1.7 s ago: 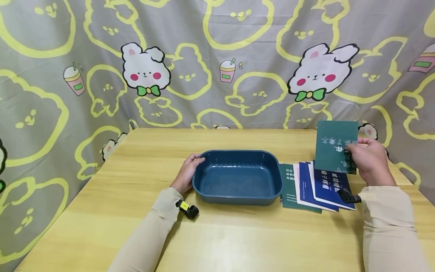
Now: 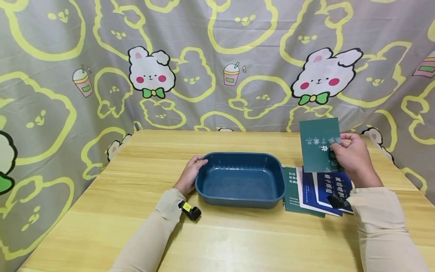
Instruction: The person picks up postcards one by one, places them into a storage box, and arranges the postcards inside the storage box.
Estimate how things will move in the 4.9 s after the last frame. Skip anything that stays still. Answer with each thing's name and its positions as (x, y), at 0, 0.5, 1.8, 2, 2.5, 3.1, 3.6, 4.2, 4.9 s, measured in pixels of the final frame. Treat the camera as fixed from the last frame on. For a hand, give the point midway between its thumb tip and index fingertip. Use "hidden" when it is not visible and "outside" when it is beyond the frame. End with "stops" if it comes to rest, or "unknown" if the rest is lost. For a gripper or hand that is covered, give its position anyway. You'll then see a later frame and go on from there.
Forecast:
green postcard with white lettering: (322, 145) (316, 144) (300, 135) (296, 135) (278, 140) (261, 148) (251, 160) (243, 178) (243, 183)
right hand: (335, 141) (331, 139) (316, 128) (311, 128) (294, 130) (274, 139) (261, 150) (249, 169) (248, 177)

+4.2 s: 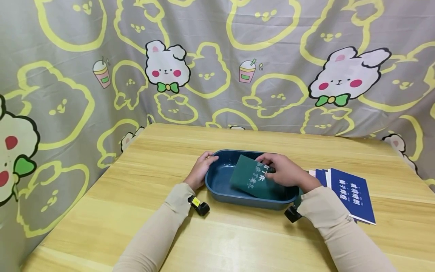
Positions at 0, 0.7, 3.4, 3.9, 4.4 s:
blue postcard with white lettering: (352, 195) (352, 195) hidden (357, 177) hidden

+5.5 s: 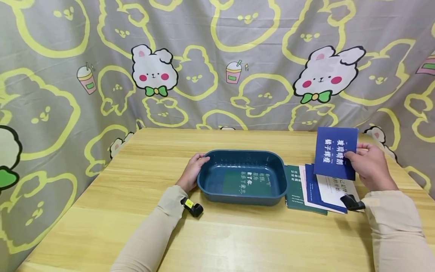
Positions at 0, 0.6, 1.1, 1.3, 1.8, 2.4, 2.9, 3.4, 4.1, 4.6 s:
blue postcard with white lettering: (336, 153) (333, 147) (328, 144) (326, 143) (315, 139) (306, 141) (300, 140) (300, 134) (281, 137) (273, 142)
right hand: (350, 151) (347, 144) (342, 140) (341, 138) (330, 133) (320, 133) (317, 131) (316, 124) (296, 126) (284, 130)

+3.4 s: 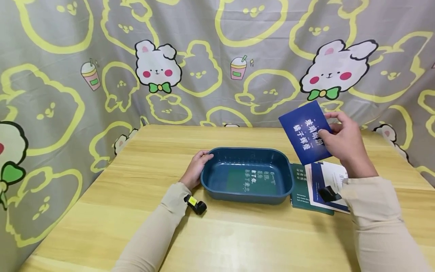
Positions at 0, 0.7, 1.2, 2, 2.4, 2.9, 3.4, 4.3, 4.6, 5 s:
blue postcard with white lettering: (307, 132) (287, 135) (278, 141) (264, 152) (259, 158) (256, 166) (254, 172) (252, 176) (252, 177) (251, 180)
right hand: (324, 122) (303, 124) (290, 128) (272, 141) (266, 147) (260, 154) (255, 160) (253, 169) (253, 171) (253, 175)

